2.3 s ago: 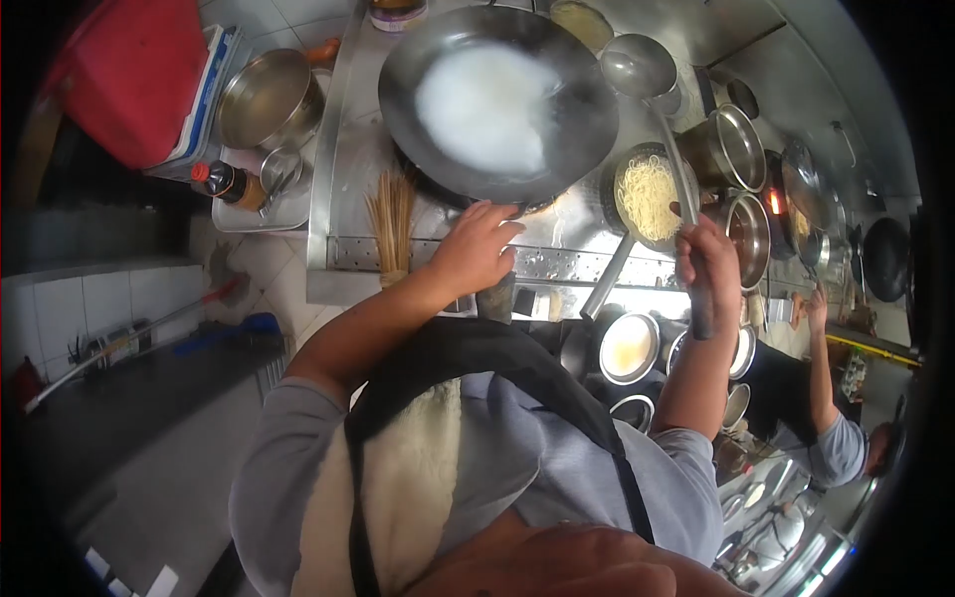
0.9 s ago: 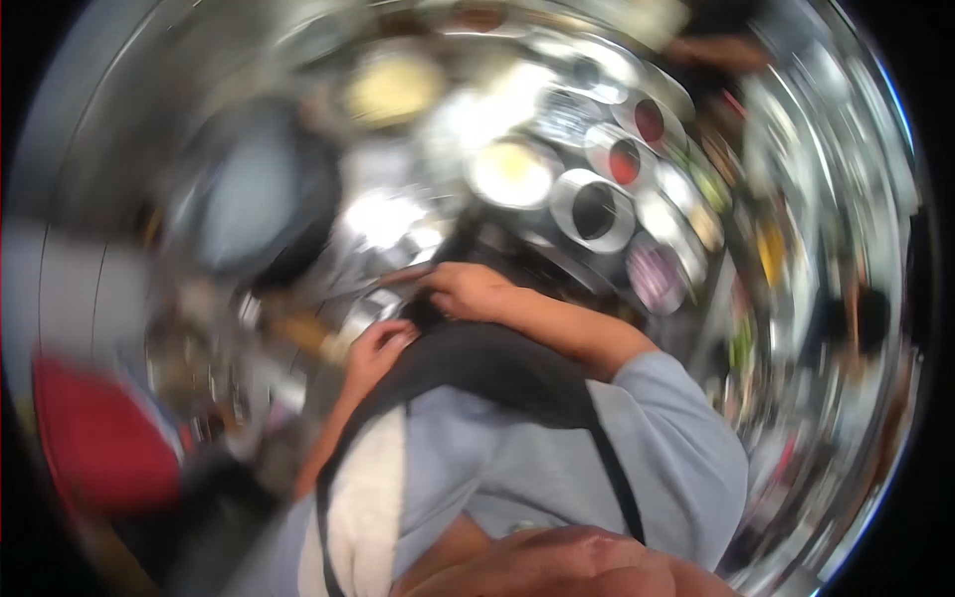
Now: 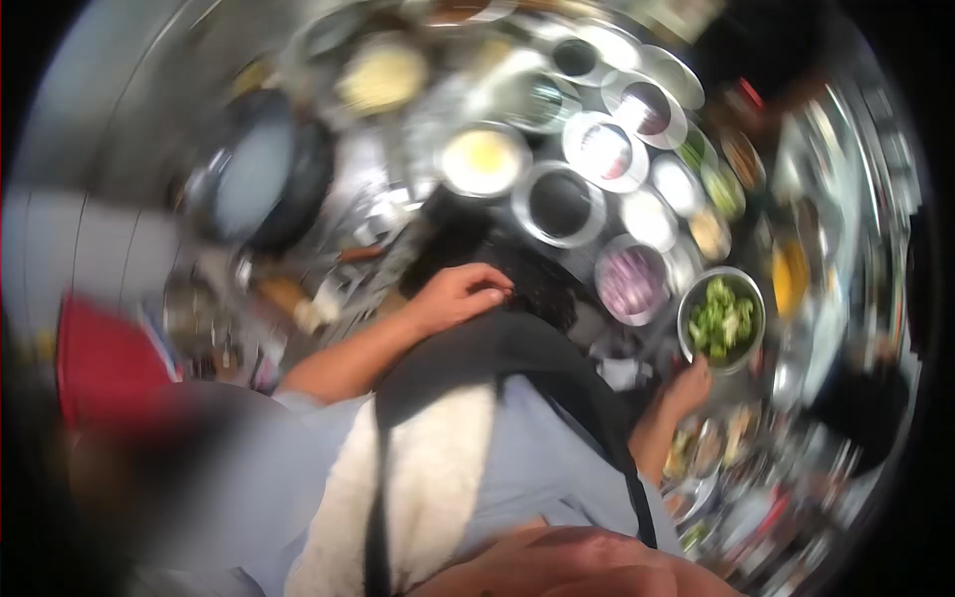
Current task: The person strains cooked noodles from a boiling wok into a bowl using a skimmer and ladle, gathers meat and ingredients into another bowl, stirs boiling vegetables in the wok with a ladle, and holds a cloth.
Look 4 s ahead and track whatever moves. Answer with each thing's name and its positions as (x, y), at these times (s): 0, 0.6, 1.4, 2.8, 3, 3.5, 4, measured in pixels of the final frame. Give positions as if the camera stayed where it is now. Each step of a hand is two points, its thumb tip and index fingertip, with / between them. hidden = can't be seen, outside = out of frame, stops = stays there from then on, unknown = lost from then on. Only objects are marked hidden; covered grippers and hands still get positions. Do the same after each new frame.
steel mixing bowl: (722, 318) (223, 105) (628, 276) hidden hidden (742, 379) (742, 379)
broccoli florets: (721, 318) (259, 120) (254, 169) stops
left hand: (497, 296)/(505, 288) (292, 350)/(296, 339) (376, 288)/(392, 282) (314, 326)/(322, 313) (296, 320)/(305, 313) (362, 279)/(367, 286) (501, 349)/(507, 352)
right hand: (699, 352)/(690, 350) (228, 124)/(232, 116) (626, 326)/(615, 323) (400, 202)/(404, 195) (407, 199)/(405, 195) (451, 311)/(456, 307) (582, 460)/(583, 456)

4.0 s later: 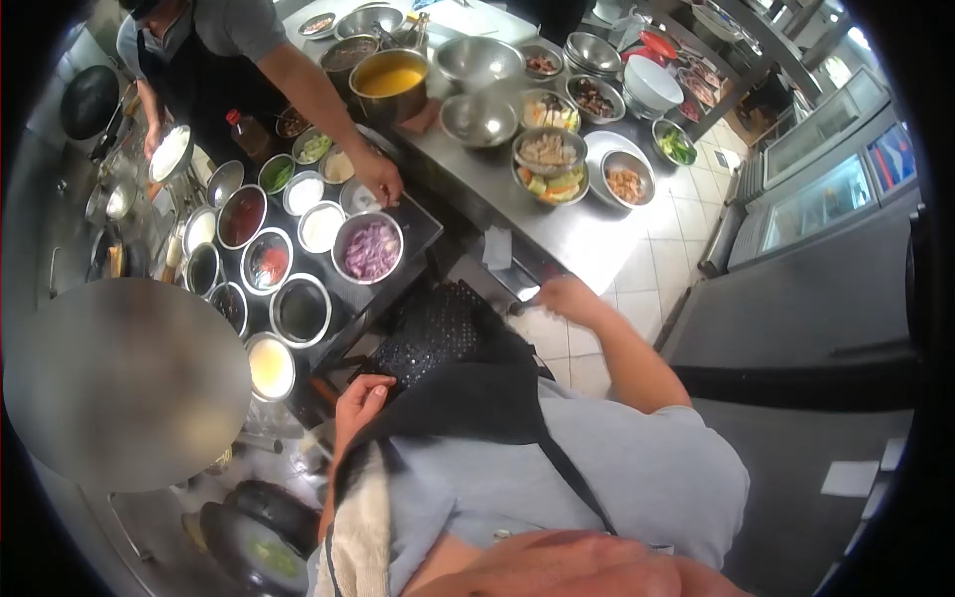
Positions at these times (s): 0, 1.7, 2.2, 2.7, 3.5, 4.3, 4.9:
small steel bowl: hidden hidden (340, 428) (347, 529) (255, 462) (255, 460) (244, 469)
perforated steel skimmer: (204, 433) (204, 433) (204, 433) (204, 436) (216, 444) (223, 449) (186, 433)
pale cooked noodles: (205, 434) (205, 434) (205, 434) (206, 441) (209, 445) (258, 458) (243, 467)
left hand: (382, 389)/(388, 383) (438, 417)/(433, 425) (354, 460)/(357, 438) (373, 542)/(363, 537) (271, 467)/(267, 474) (272, 468)/(267, 478) (262, 466)/(250, 466)
right hand: (539, 298)/(539, 295) (616, 40)/(626, 36) (388, 405)/(378, 411) (252, 448)/(259, 436) (254, 395)/(241, 387) (258, 384)/(234, 382) (239, 394)/(226, 385)

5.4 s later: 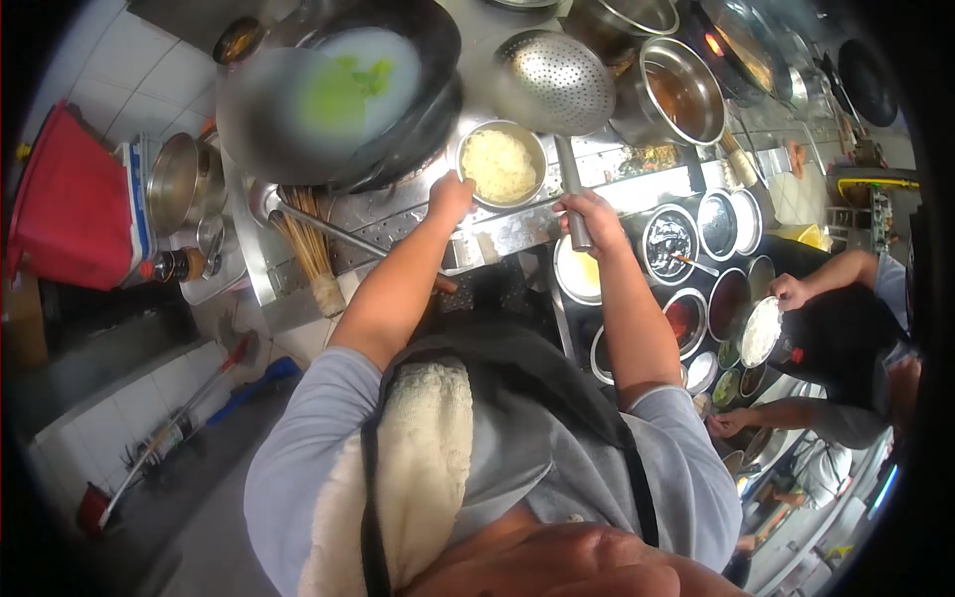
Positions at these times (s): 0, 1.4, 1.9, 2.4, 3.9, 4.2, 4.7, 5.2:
long steel ladle with wooden handle: (336, 233) (336, 233) (336, 233) (336, 233) (336, 233) (336, 233) (322, 223) (316, 139)
small steel bowl: (500, 164) (222, 335) (181, 293) stops
pale cooked noodles: (498, 164) (223, 336) (182, 295) stops
left hand: (469, 178)/(464, 185) (233, 360)/(238, 355) (191, 307)/(196, 304) (308, 358)/(308, 359) (341, 374)/(338, 372) (330, 371)/(329, 369) (331, 381)/(330, 379) (337, 384)/(337, 382)
right hand: (566, 196)/(563, 195) (360, 331)/(363, 324) (342, 342)/(347, 332) (278, 363)/(284, 351) (507, 257)/(498, 263) (435, 319)/(442, 319) (391, 259)/(395, 247) (343, 219)/(342, 177)

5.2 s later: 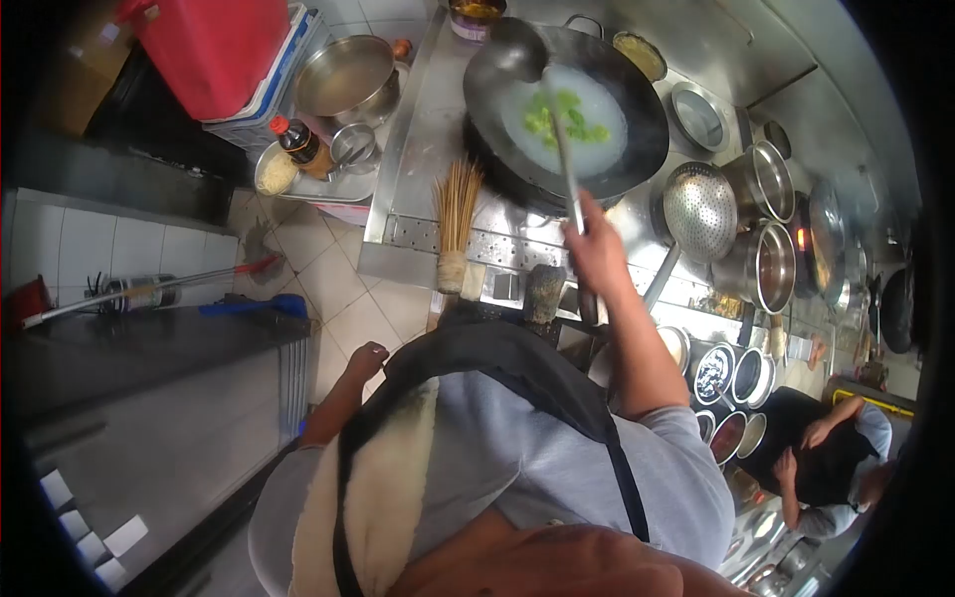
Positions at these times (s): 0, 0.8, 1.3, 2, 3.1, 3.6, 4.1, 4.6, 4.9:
long steel ladle with wooden handle: (561, 149) (588, 136) (648, 23) (650, 181) (642, 18) (592, 133) (434, 184) (419, 194) (419, 194)
left hand: (386, 352)/(383, 351) (393, 354)/(389, 354) (389, 355)/(386, 354) (381, 335)/(377, 333) (386, 369)/(389, 364) (379, 361)/(376, 359) (386, 311)/(389, 308) (403, 287)/(403, 272) (411, 313)/(419, 300)
right hand: (568, 228)/(578, 196) (597, 164)/(592, 168) (632, 49)/(630, 53) (643, 269)/(661, 234) (642, 35)/(633, 43) (588, 216)/(603, 178) (441, 261)/(448, 221) (455, 339)/(452, 328) (528, 405)/(531, 404)

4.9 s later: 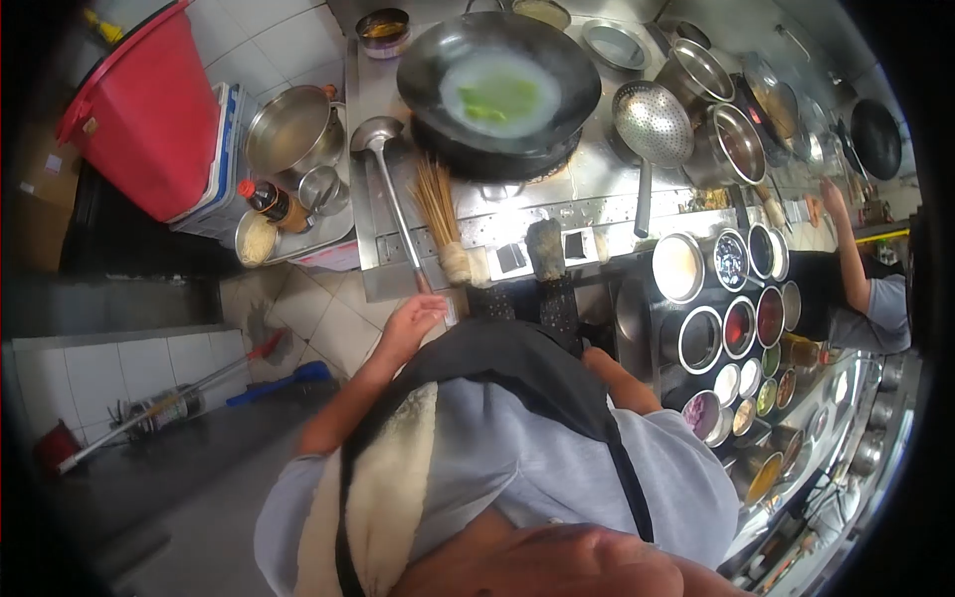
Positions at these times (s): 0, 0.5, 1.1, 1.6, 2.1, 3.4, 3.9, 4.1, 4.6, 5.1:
left hand: (433, 310)/(435, 297) (471, 339)/(493, 334) (506, 341)/(528, 330) (546, 310)/(551, 298) (597, 317)/(618, 307) (681, 484)/(684, 482) (679, 494)/(682, 491) (675, 491)/(676, 489) (661, 487)/(659, 487) (657, 486)/(655, 488)
right hand: (575, 368)/(577, 366) (573, 353)/(573, 349) (582, 353)/(580, 344) (582, 341)/(579, 332) (588, 368)/(588, 367) (574, 468)/(572, 464) (572, 475)/(570, 470) (561, 472)/(559, 466) (543, 480)/(540, 475) (541, 480)/(538, 475)

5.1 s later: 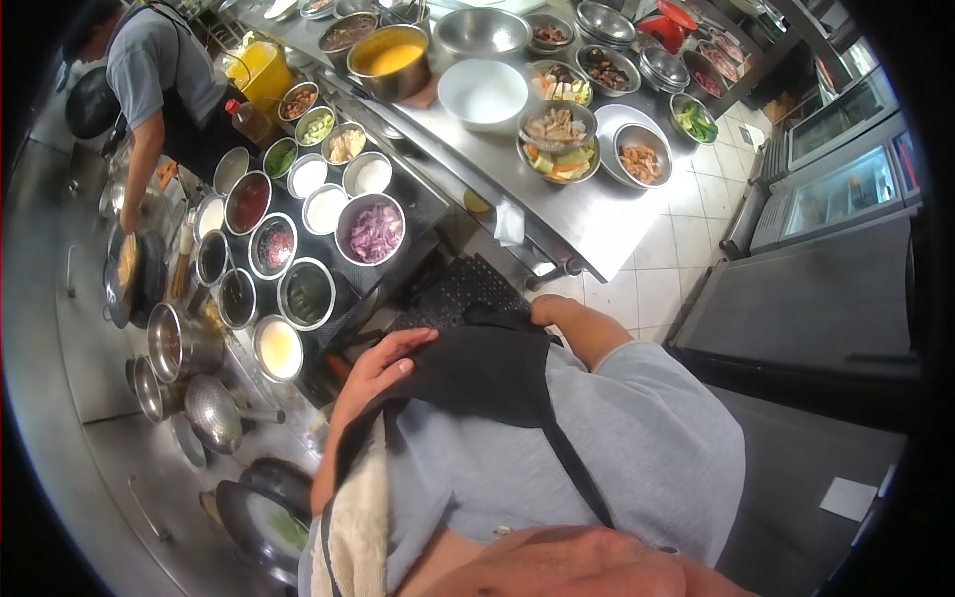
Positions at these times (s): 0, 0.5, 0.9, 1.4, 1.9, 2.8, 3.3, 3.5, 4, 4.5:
steel bowl of dark red meat: (548, 31) (548, 31) (548, 31) (548, 31) (548, 31) (548, 31) (548, 31) (542, 29) (546, 6) (582, 41)
left hand: (411, 364)/(426, 332) (416, 353)/(431, 325) (417, 343)/(433, 316) (413, 337)/(428, 310) (407, 334)/(420, 305) (404, 329)/(409, 302) (403, 321)/(405, 305) (411, 311)/(410, 299) (424, 277)/(420, 269) (424, 285)/(425, 273)
right hand: (541, 320)/(539, 319) (538, 317)/(541, 315) (540, 315)/(540, 314) (539, 310)/(538, 309) (530, 303)/(530, 303) (511, 292)/(514, 290) (535, 67)/(532, 66) (550, 37)/(547, 34) (553, 22)/(552, 22) (607, 78)/(595, 66)

